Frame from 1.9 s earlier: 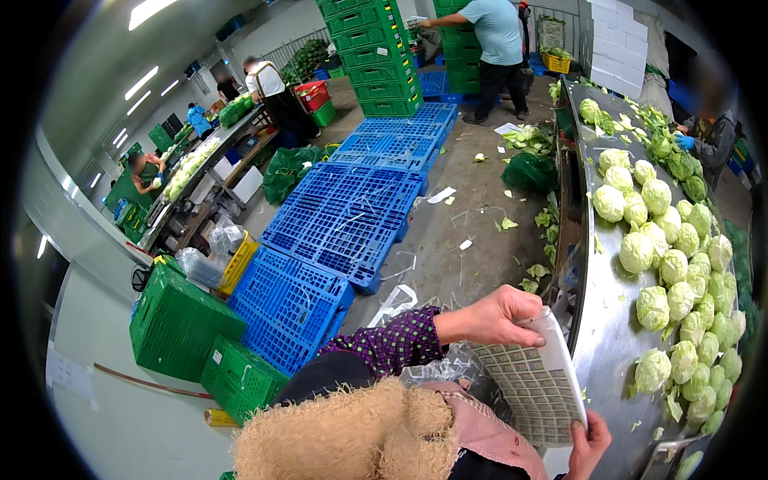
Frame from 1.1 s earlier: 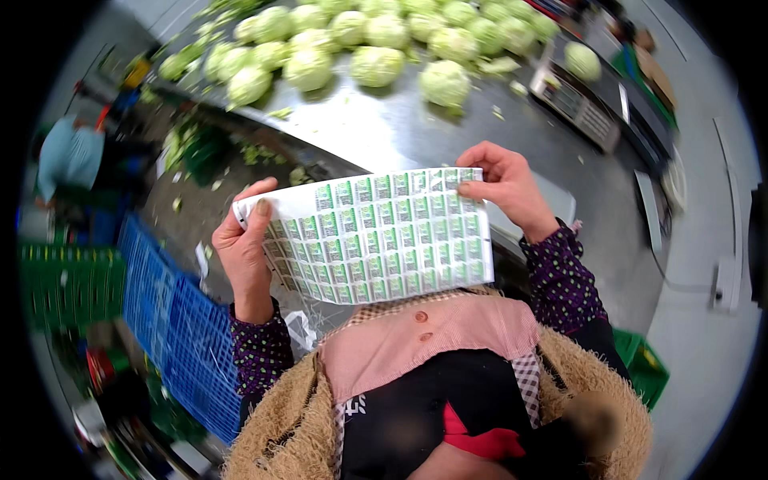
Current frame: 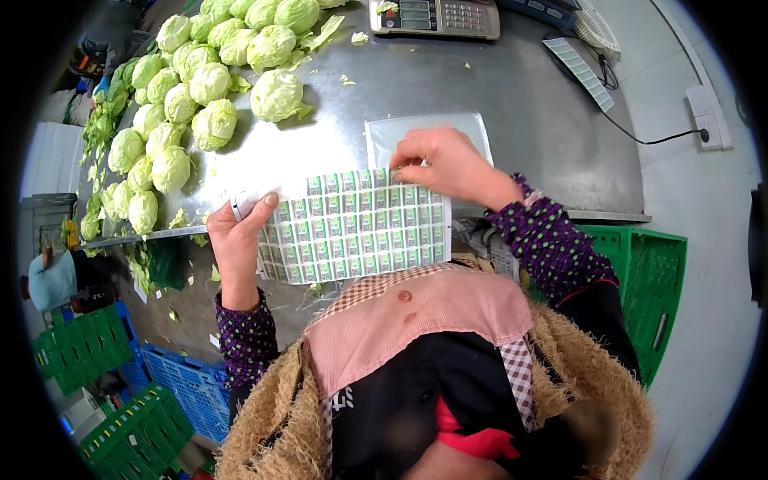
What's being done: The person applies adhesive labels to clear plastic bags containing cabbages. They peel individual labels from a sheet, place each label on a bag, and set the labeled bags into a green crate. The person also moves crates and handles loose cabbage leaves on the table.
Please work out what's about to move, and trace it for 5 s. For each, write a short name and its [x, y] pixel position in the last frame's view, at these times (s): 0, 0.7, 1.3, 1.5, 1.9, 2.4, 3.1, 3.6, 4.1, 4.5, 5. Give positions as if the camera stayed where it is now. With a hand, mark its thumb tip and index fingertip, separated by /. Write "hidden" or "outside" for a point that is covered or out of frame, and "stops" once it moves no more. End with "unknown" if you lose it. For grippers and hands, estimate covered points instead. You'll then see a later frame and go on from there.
sheet of green and white labels: [352, 226] [373, 224] [436, 232] [448, 240] [442, 231] [440, 229] [335, 167] [301, 145] stops
clear plastic bag: [420, 130] [420, 130] [420, 130] [427, 155] [414, 79] stops
small green and white label: [397, 173] [473, 127] [448, 147] [449, 148] [431, 84] stops
small green and white label: hidden hidden hidden hidden [478, 98] [455, 144] [410, 148] [368, 153] [352, 178] [398, 181] [446, 147]
left hand: [269, 200]/[267, 191] [313, 196]/[315, 191] [407, 199]/[403, 202] [425, 215]/[423, 209] [414, 200]/[411, 193] [413, 201]/[414, 194] [282, 173]/[273, 179] [372, 180]/[369, 181] [342, 193]/[355, 173] [406, 200]/[391, 176] [409, 199]/[398, 181]
right hand: [402, 175]/[399, 168] [473, 133]/[472, 136] [458, 160]/[474, 149] [442, 175]/[450, 175] [478, 91]/[478, 93] [467, 129]/[464, 133] [438, 124]/[433, 111] [368, 168]/[352, 159] [361, 179]/[358, 180] [410, 175]/[411, 180] [457, 142]/[472, 140]

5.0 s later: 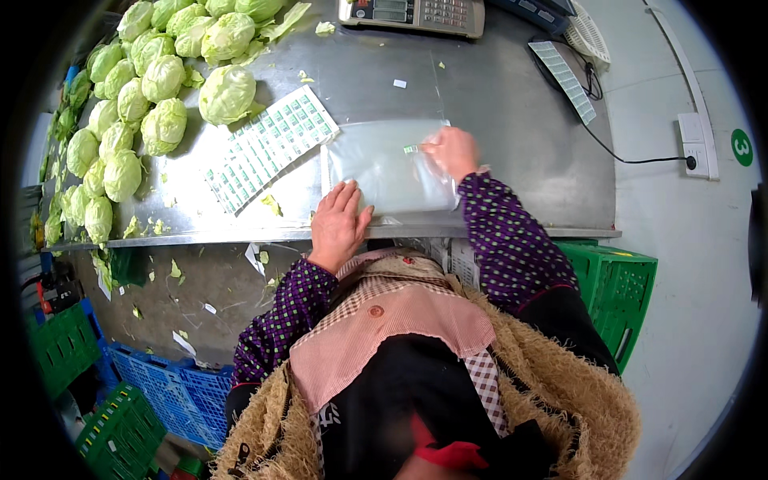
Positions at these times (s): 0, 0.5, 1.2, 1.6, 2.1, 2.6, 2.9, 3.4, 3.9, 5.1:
sheet of green and white labels: [271, 149] [271, 149] [271, 149] [271, 149] [271, 149] [271, 149] [271, 149] [271, 149] [271, 149] [234, 156]
clear plastic bag: [390, 166] [391, 168] [377, 83] [377, 83] [377, 83] [377, 83] hidden hidden hidden hidden
clear plastic bag: hidden hidden [381, 162] [381, 162] [381, 162] [383, 166] [378, 80] [378, 85] [378, 85] hidden
clear plastic bag: hidden hidden hidden hidden hidden hidden [387, 164] [387, 164] [391, 166] [371, 82]
small green and white label: [410, 150] [415, 149] [402, 90] [402, 90] [402, 90] [402, 90] hidden hidden hidden hidden
small green and white label: hidden hidden [385, 191] [377, 168] [412, 147] [415, 152] [408, 90] [408, 90] [408, 90] hidden
small green and white label: hidden hidden hidden hidden hidden hidden [390, 175] [378, 178] [412, 149] [406, 91]
left hand: [367, 211]/[356, 191] [351, 187]/[336, 160] [371, 188]/[377, 189] [366, 182]/[374, 174] [374, 196]/[365, 178] [389, 219]/[388, 205] [380, 195]/[377, 188] [370, 185]/[380, 183] [370, 200]/[362, 184] [369, 229]/[363, 210]
right hand: [423, 147]/[440, 146] [415, 167]/[418, 164] [371, 156]/[366, 159] [379, 173]/[379, 178] [417, 148]/[426, 145] [412, 162]/[415, 162] [413, 91]/[405, 97] [393, 150]/[389, 152] [420, 150]/[428, 150] [288, 125]/[312, 132]

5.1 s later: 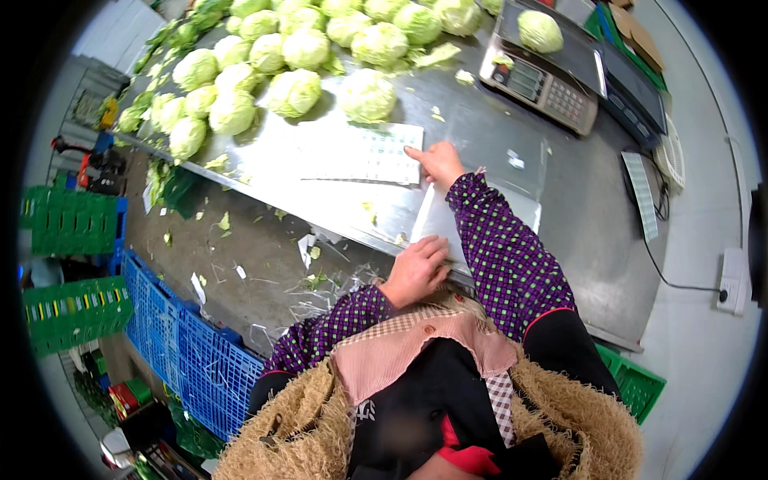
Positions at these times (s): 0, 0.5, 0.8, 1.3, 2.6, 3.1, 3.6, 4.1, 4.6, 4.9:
sheet of green and white labels: [360, 154] [378, 167] [394, 168] [404, 168] [352, 129] [379, 269] [331, 294] [331, 294] [330, 290] [339, 289]
left hand: [445, 269]/[447, 250] [327, 197]/[289, 150] [343, 172]/[348, 152] [300, 197]/[292, 180] [224, 239]/[225, 238] [333, 209]/[329, 209] [397, 314]/[391, 314] [396, 346]/[386, 346] [396, 350]/[377, 360] [394, 346]/[373, 357]
right hand: [408, 149]/[424, 164] [420, 144]/[404, 132] [459, 130]/[453, 85] [449, 182]/[445, 174] [394, 165]/[375, 163] [353, 201]/[353, 188] [364, 254]/[354, 249] [348, 304]/[350, 300] [326, 260]/[328, 248] [336, 266]/[341, 252]

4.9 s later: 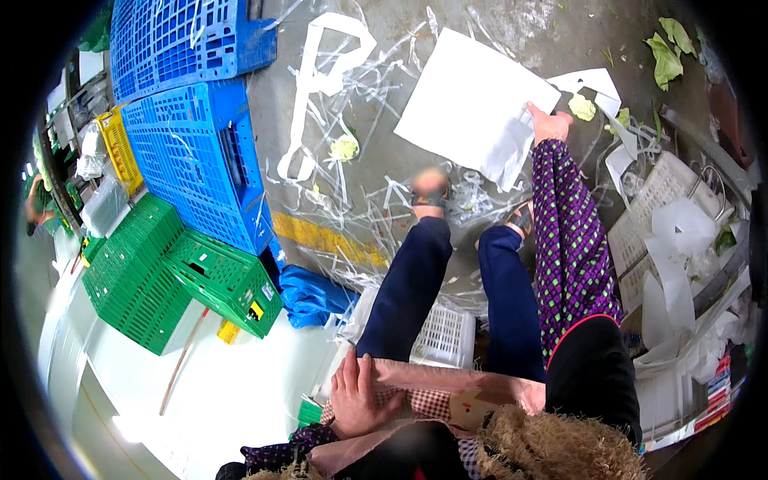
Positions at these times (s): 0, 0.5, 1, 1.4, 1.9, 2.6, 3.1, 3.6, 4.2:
sheet of green and white labels: [476, 108] [488, 116] hidden hidden hidden hidden hidden hidden outside
right hand: [526, 105]/[552, 114] [533, 121]/[542, 117] unknown

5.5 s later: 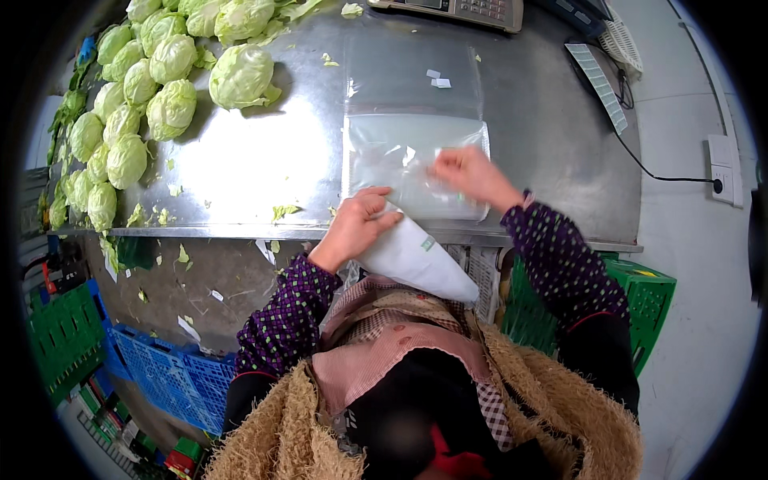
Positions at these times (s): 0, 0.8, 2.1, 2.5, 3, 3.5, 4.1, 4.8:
sheet of green and white labels: [414, 258] [423, 273] [418, 252] [407, 238] [403, 222] [402, 204] [406, 231] [431, 262]
clear plastic bag: [414, 166] [418, 167] [420, 73] hidden hidden hidden hidden hidden
small green and white label: [427, 244] hidden [432, 236] hidden hidden hidden hidden [447, 248]
left hand: [399, 222]/[374, 227] [411, 237]/[388, 238] [399, 210]/[395, 209] [406, 205]/[399, 198] [395, 186]/[377, 189] [403, 177]/[387, 179] [397, 198]/[380, 200] [402, 225]/[388, 229]
right hand: [443, 149]/[447, 154] [430, 180]/[433, 177] [456, 137]/[458, 124] [465, 148]/[471, 130] [452, 133]/[459, 115] [450, 123]/[454, 110] [456, 146]/[464, 130] [454, 173]/[459, 176]

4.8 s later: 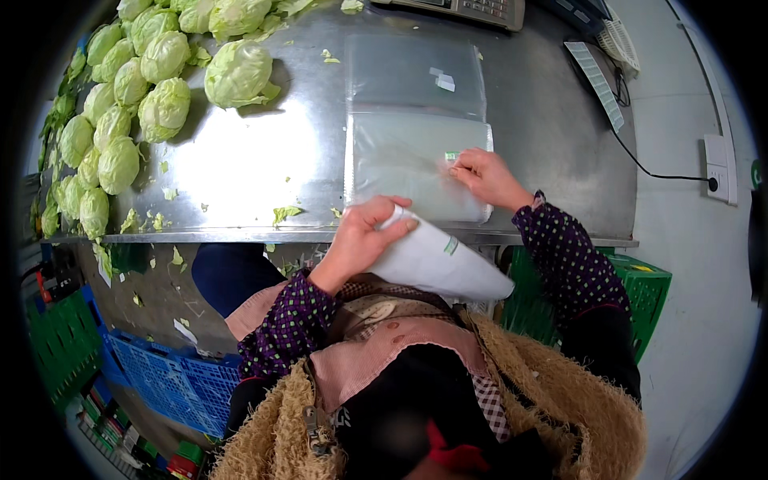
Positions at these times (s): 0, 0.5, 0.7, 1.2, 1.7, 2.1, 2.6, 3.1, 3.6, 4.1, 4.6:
sheet of green and white labels: [434, 260] [420, 234] [415, 241] [429, 253] [427, 235] [412, 241] [393, 217] [401, 241] [390, 224] [391, 254] [384, 270]
clear plastic bag: [416, 168] [420, 75] [420, 75] [420, 75] hidden hidden hidden hidden hidden hidden hidden
clear plastic bag: hidden [422, 158] [422, 158] [422, 158] [416, 70] [418, 77] stops
small green and white label: [451, 246] [440, 209] [443, 215] [434, 159] [450, 74] [450, 74] hidden hidden hidden hidden hidden
left hand: [404, 224]/[390, 228] [390, 201]/[381, 218] [392, 206]/[385, 222] [391, 210]/[385, 215] [384, 220]/[372, 228] [342, 315]/[344, 296] [284, 275]/[281, 253] [285, 279]/[291, 254] [267, 259]/[265, 232] [261, 268]/[260, 246] [270, 248]/[266, 234]
right hand: [454, 170]/[458, 172] [438, 215]/[445, 213] [444, 219]/[447, 214] [431, 184]/[445, 166] [500, 76]/[484, 94] [496, 172]/[481, 148] [516, 178]/[513, 151] [513, 193]/[494, 187] [496, 227]/[486, 204] [487, 242]/[490, 237] [477, 238]/[471, 217]

